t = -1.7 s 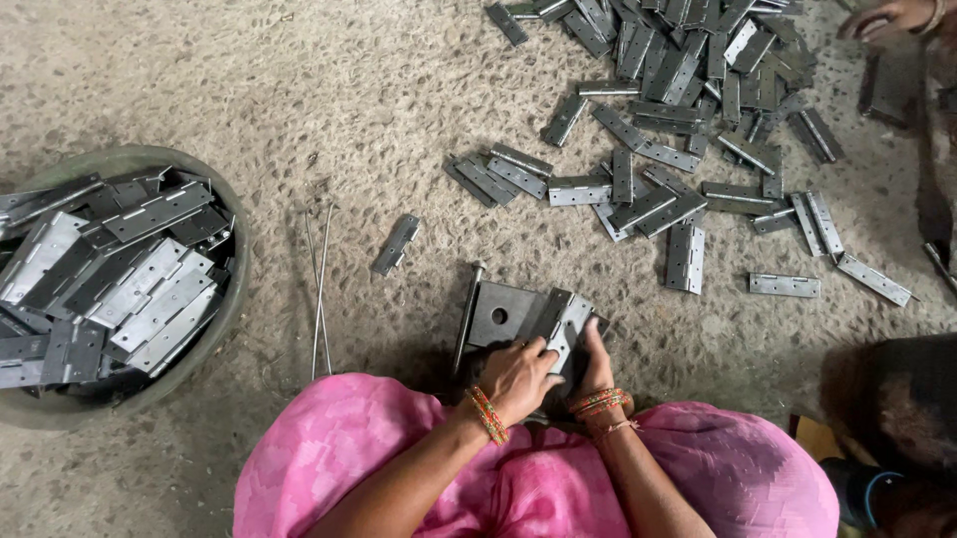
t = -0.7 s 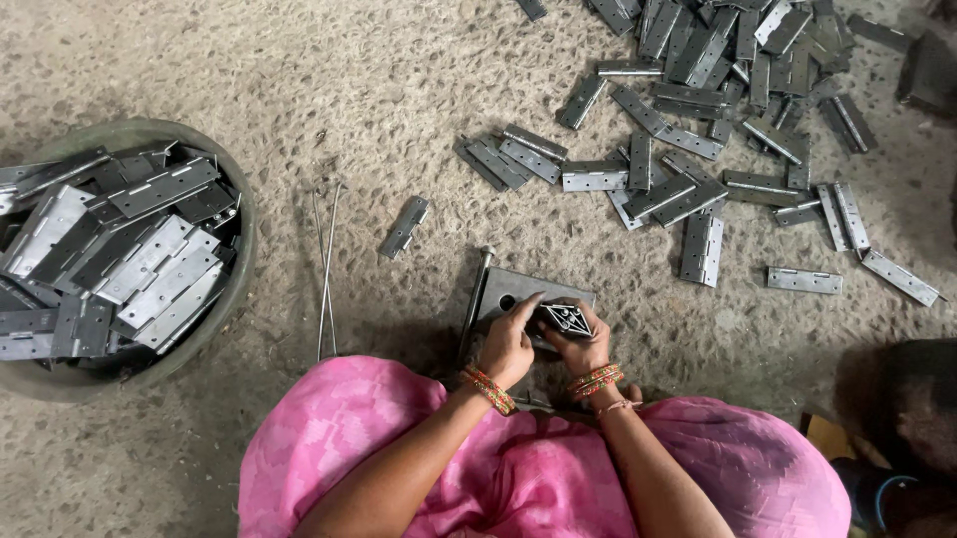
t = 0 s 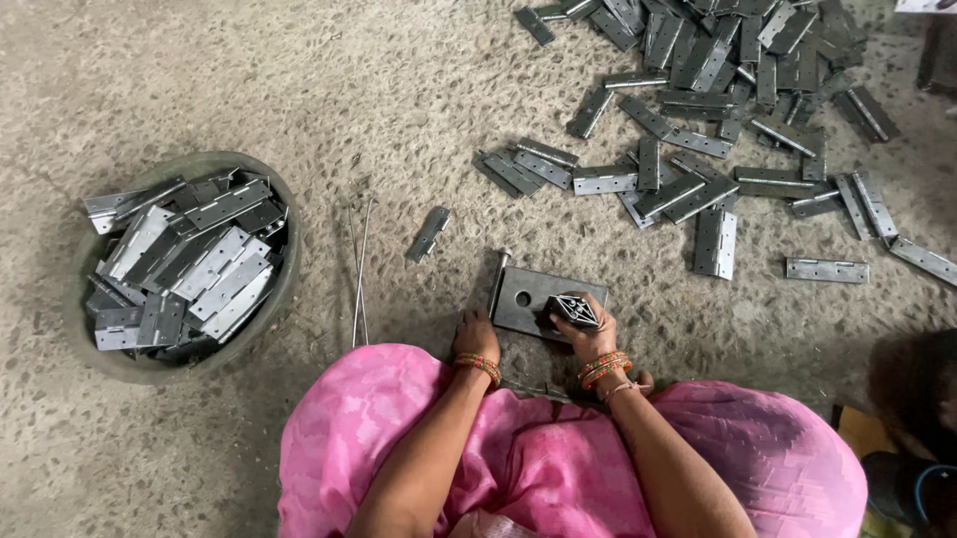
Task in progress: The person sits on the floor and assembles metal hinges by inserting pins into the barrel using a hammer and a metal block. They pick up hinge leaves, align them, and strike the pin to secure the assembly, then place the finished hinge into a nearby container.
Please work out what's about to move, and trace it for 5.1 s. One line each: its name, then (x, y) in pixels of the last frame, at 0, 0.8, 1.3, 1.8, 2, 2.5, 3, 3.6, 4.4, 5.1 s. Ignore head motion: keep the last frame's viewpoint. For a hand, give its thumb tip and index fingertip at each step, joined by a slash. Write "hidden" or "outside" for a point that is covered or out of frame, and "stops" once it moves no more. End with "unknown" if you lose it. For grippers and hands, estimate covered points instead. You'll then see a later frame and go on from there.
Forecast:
long steel bolt used as a hammer: (496, 290) (492, 246) (565, 324) (564, 320) (553, 318) (551, 310) (562, 314) (556, 308) (557, 293) (559, 282)
left hand: (483, 314)/(480, 302) (487, 296)/(489, 293) (540, 357)/(530, 357) (539, 353)/(528, 344) (529, 348)/(520, 345) (525, 342)/(516, 338) (532, 347)/(524, 339) (528, 337)/(518, 335) (522, 337)/(515, 325) (517, 333)/(512, 317)

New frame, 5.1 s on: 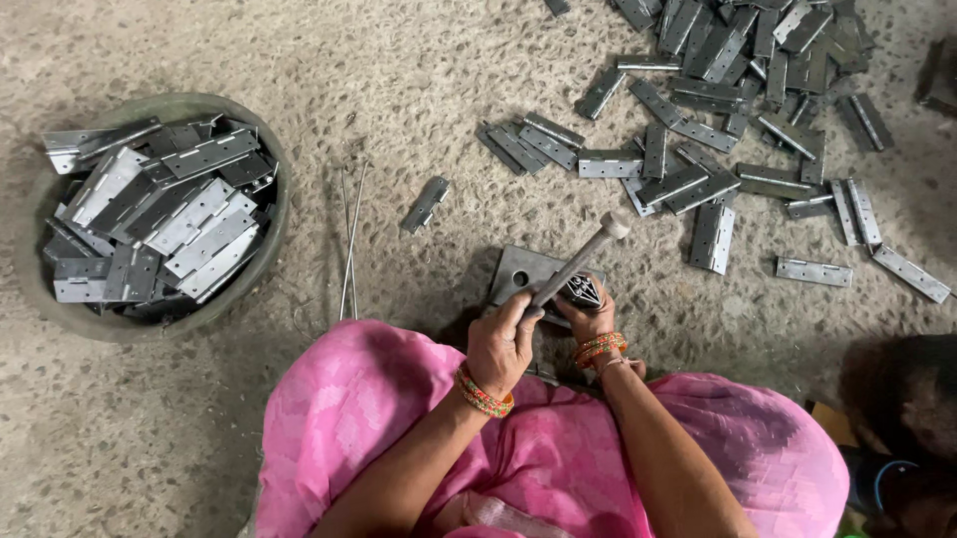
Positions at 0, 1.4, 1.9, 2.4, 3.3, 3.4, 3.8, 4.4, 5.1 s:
long steel bolt used as a hammer: (574, 265) (472, 240) (486, 264) stops
bundle of nested steel hinges: (580, 291) (566, 272) hidden hidden (743, 368) (919, 420) hidden hidden hidden
left hand: (533, 315)/(529, 298) (464, 282)/(453, 278) (526, 277)/(524, 260) (520, 276)/(513, 265) (512, 320)/(509, 338) (513, 324)/(507, 341) (521, 325)/(511, 333) (538, 337)/(525, 337) (575, 311)/(568, 305)
right hand: (553, 294)/(565, 271) (521, 261)/(543, 253) (474, 246)/(497, 249) (462, 238)/(484, 248) (766, 373)/(733, 363) outside/(926, 405) outside (639, 302)/(630, 289) (606, 278)/(609, 268)

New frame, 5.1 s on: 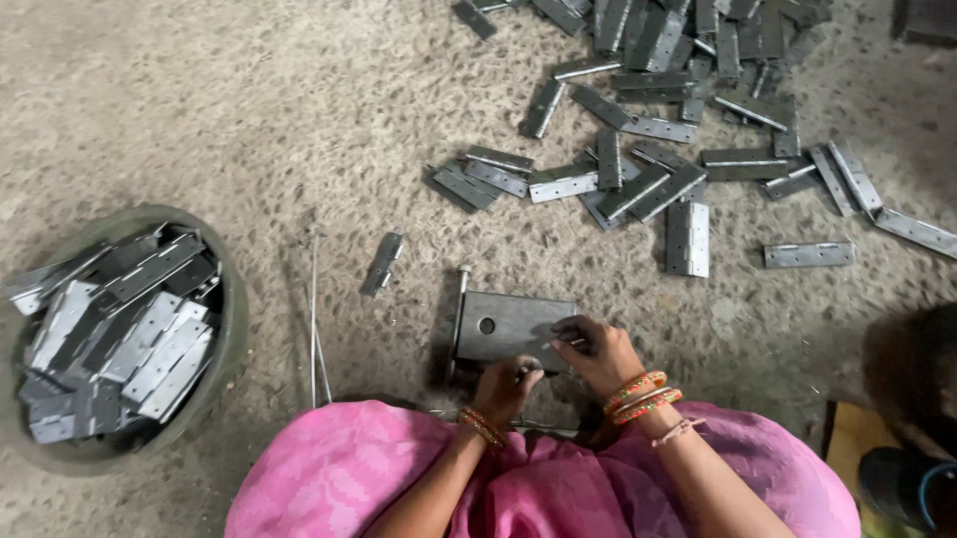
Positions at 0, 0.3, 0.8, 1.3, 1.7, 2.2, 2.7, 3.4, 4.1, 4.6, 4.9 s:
bundle of nested steel hinges: hidden hidden hidden hidden hidden (650, 284) (656, 277) (639, 271) (629, 278) (608, 281) (625, 274)
steel hinge: (688, 238) (688, 238) (688, 238) (685, 244) (598, 275) hidden hidden hidden hidden hidden hidden
steel hinge: hidden hidden hidden hidden hidden hidden hidden (591, 160) (559, 225) hidden hidden
left hand: (541, 373)/(535, 366) (598, 353)/(592, 348) (697, 248)/(692, 257) (691, 245)/(682, 248) (610, 268)/(606, 266) (587, 251)/(584, 253) (577, 209)/(573, 193) (575, 173)/(567, 165) (544, 224)/(544, 220) (539, 201)/(538, 201) (512, 186)/(490, 180)
right hand: (557, 342)/(561, 328) (592, 304)/(595, 292) (722, 260)/(722, 247) (721, 254)/(727, 243) (646, 266)/(659, 262) (648, 270)/(648, 272) (654, 262)/(653, 265) (637, 260)/(637, 261) (631, 264)/(636, 269) (613, 263)/(609, 266) (628, 255)/(620, 258)

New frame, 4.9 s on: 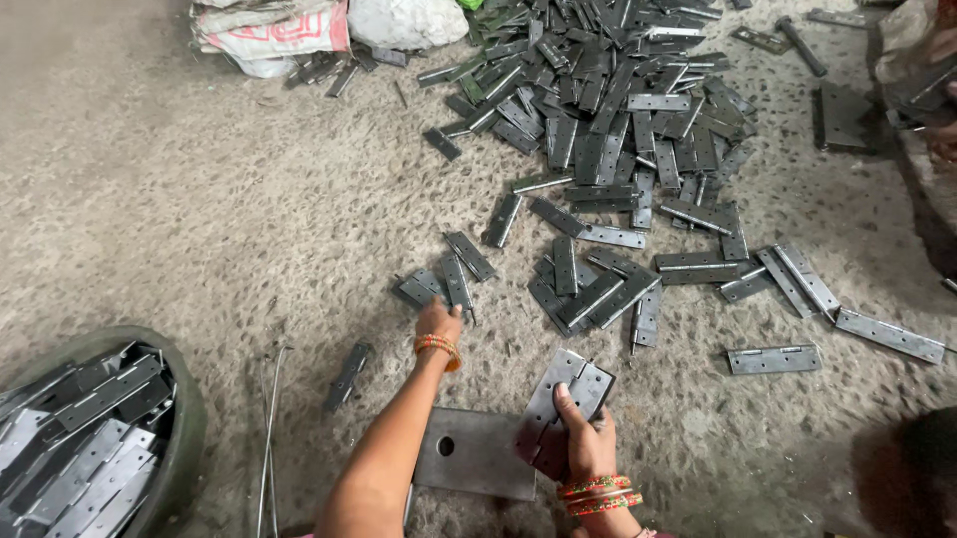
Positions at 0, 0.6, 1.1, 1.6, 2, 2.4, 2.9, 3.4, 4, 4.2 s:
bundle of nested steel hinges: (564, 409) (555, 410) (560, 418) (562, 430) (577, 472) (567, 474) (568, 419) (559, 393) (557, 407) (560, 414)
steel hinge: (455, 282) (455, 278) (448, 322) (447, 371) (432, 415) (559, 454) hidden hidden hidden hidden
steel hinge: (419, 290) (419, 290) (419, 290) (419, 290) (419, 290) (419, 290) (419, 290) (435, 281) (444, 319) (457, 348)
left hand: (460, 305)/(439, 299) (460, 303)/(441, 294) (440, 350)/(434, 331) (425, 397)/(430, 381) (421, 444)/(416, 435) (470, 432)/(474, 434) (422, 332)/(405, 338) (443, 285)/(401, 293) (451, 329)/(436, 331) (460, 355)/(448, 356)
right hand: (564, 388)/(559, 391) (562, 384)/(555, 384) (559, 400)/(562, 396) (559, 411)/(566, 408) (592, 438)/(581, 444) (589, 445)/(567, 436) (560, 403)/(560, 403) (548, 385)/(548, 376) (548, 394)/(551, 394) (552, 400)/(554, 402)

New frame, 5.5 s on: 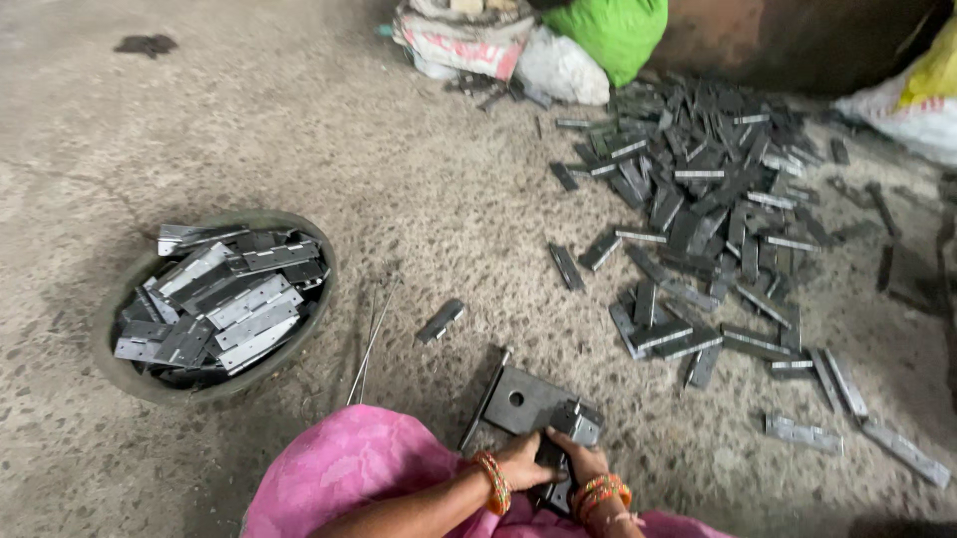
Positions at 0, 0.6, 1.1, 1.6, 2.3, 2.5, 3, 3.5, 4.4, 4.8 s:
long steel bolt used as a hammer: (484, 399) (484, 399) (484, 399) (488, 382) (485, 382) (483, 380) (506, 341) (566, 376) (562, 408) (561, 317)
bundle of nested steel hinges: (565, 451) (559, 397) (564, 408) (560, 412) stops
left hand: (566, 477)/(551, 438) (562, 423)/(550, 364) (537, 421)/(549, 380) (464, 408)/(465, 389) (466, 417)/(459, 405) (478, 402)/(464, 403) (493, 376)/(491, 371) (537, 417)/(534, 401) (537, 434)/(533, 418) (521, 395)/(522, 379)
right hand: (554, 430)/(554, 433) (538, 407)/(552, 384) (537, 414)/(554, 392) (535, 420)/(550, 400) (533, 420)/(549, 400) (532, 420)/(547, 400) (533, 421)/(548, 401) (536, 425)/(551, 402) (537, 429)/(556, 400) (536, 428)/(551, 411)

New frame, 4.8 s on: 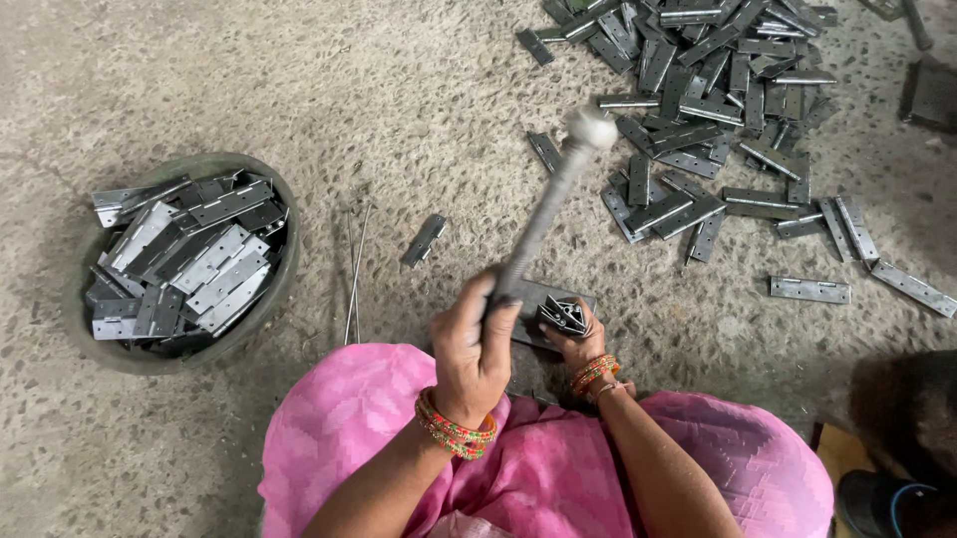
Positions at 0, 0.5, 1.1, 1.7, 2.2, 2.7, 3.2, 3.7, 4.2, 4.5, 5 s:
long steel bolt used as a hammer: (546, 209) (567, 310) (498, 339) (449, 302) (563, 306) (566, 310) (431, 204) (555, 309) (554, 305) (547, 294) (570, 318)
left hand: (507, 308)/(507, 289) (538, 347)/(531, 331) (523, 337)/(518, 314) (502, 345)/(508, 317) (534, 338)/(529, 337) (531, 347)/(523, 337) (487, 313)/(492, 300) (531, 338)/(520, 336) (531, 339)/(520, 335) (528, 335)/(520, 333) (540, 350)/(528, 348)

